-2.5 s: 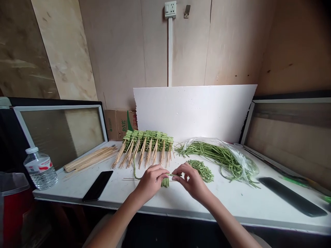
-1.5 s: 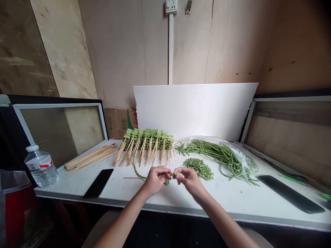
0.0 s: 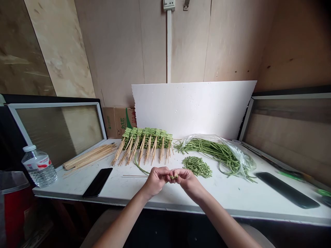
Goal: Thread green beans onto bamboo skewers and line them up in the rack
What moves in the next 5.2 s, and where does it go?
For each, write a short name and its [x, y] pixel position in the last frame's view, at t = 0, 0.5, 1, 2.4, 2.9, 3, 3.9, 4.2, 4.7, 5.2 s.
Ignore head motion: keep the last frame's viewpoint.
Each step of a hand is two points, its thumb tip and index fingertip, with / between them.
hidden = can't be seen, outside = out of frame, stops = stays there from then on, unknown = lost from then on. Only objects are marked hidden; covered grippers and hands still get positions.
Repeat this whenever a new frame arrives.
left hand: [176, 177]/[175, 180] [176, 178]/[175, 182] [167, 165]/[169, 161] [170, 174]/[174, 175] [168, 178]/[177, 182] [167, 177]/[175, 181] [168, 172]/[173, 169] [172, 176]/[174, 166] [171, 175]/[175, 178] [167, 178]/[172, 186]
right hand: [174, 177]/[175, 181] [176, 178]/[178, 182] [181, 173]/[183, 174] [173, 175]/[175, 176] [174, 178]/[175, 179] [178, 175]/[180, 177] [183, 169]/[185, 171] [174, 175]/[173, 173] [173, 177]/[173, 177] [181, 178]/[175, 181]

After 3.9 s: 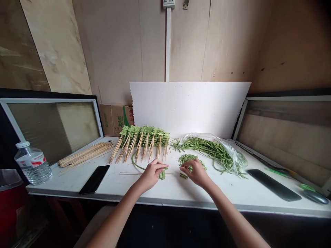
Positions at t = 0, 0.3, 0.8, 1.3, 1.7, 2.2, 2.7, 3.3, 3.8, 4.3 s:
long green bean: [143, 169] [145, 171] [144, 171] [142, 170] [146, 164] [146, 168] [147, 173] [150, 166] [153, 160] [148, 160]
left hand: [165, 168]/[170, 165] [169, 172]/[171, 163] [168, 172]/[172, 174] [164, 174]/[169, 182] [157, 171]/[163, 177] [162, 168]/[169, 164] [169, 175]/[173, 167] [165, 173]/[170, 177] [159, 170]/[165, 177] [160, 166]/[166, 167]
right hand: [180, 166]/[181, 168] [171, 172]/[170, 169] [170, 173]/[170, 174] [178, 174]/[172, 177] [188, 163]/[188, 166] [182, 169]/[186, 175] [171, 174]/[172, 175] [171, 172]/[172, 175] [179, 168]/[180, 172] [183, 170]/[183, 171]

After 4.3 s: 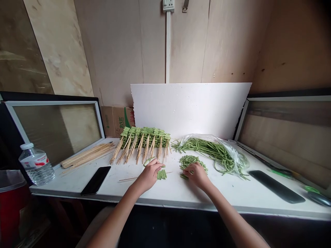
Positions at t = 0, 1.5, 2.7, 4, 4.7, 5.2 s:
long green bean: [148, 161] [150, 169] [150, 178] [131, 182] [131, 182] [130, 186]
left hand: [161, 168]/[167, 168] [167, 178]/[172, 187] [164, 173]/[171, 178] [161, 166]/[164, 167] stops
right hand: [184, 171]/[183, 173] [171, 179]/[173, 183] [169, 175]/[169, 177] [182, 174]/[185, 176] [183, 171]/[188, 179] [183, 167]/[184, 174]

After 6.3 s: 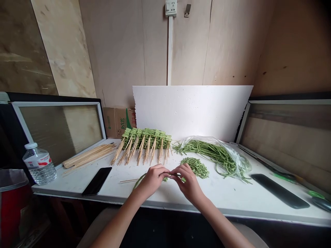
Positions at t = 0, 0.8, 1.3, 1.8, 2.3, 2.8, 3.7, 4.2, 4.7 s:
long green bean: [144, 176] [145, 169] [147, 173] [161, 175] [145, 167] [136, 172] [161, 173] [159, 177] [149, 167]
left hand: [168, 174]/[172, 176] [167, 174]/[172, 179] [167, 174]/[173, 179] [169, 174]/[172, 180] [154, 160]/[156, 166] [157, 165]/[162, 165] [167, 174]/[172, 175] [168, 179]/[173, 186] [154, 163]/[160, 164]
right hand: [172, 175]/[171, 175] [173, 176]/[172, 177] [173, 174]/[173, 176] [172, 174]/[172, 177] [185, 167]/[184, 169] [182, 175]/[184, 176] [171, 175]/[172, 174] [173, 177]/[172, 181] [186, 168]/[184, 170]

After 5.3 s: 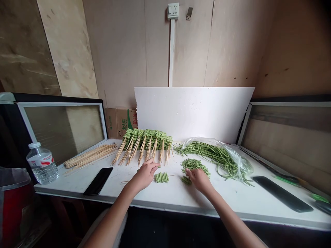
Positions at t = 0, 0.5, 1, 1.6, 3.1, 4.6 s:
long green bean: [152, 169] [166, 174] [169, 176] [160, 178] [169, 174] [155, 170]
left hand: [157, 166]/[162, 167] [167, 174]/[173, 170] [168, 177]/[174, 179] [161, 176]/[168, 183] [167, 175]/[171, 176] [160, 168]/[163, 172]
right hand: [185, 168]/[188, 178] [174, 173]/[172, 174] [174, 175]/[174, 178] [182, 173]/[182, 175] [174, 175]/[172, 175] [183, 171]/[185, 172]

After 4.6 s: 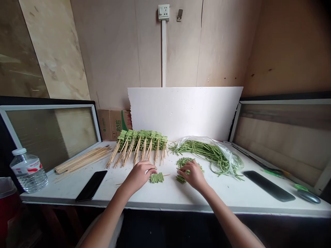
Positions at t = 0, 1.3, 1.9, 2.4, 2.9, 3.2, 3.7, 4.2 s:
long green bean: [150, 171] [165, 174] [165, 183] [151, 174] [155, 170] [164, 174] [165, 175] [162, 179]
left hand: [155, 169]/[157, 172] [163, 174]/[166, 177] [165, 181]/[168, 191] [158, 172]/[160, 177] [161, 171]/[162, 170] [165, 167]/[163, 167] [168, 172]/[166, 172] [166, 177]/[168, 184]
right hand: [178, 169]/[179, 171] [168, 176]/[168, 175] [169, 181]/[171, 185] [181, 172]/[180, 173] [177, 174]/[180, 175] [167, 178]/[167, 171] [169, 175]/[168, 175] [169, 176]/[167, 180]

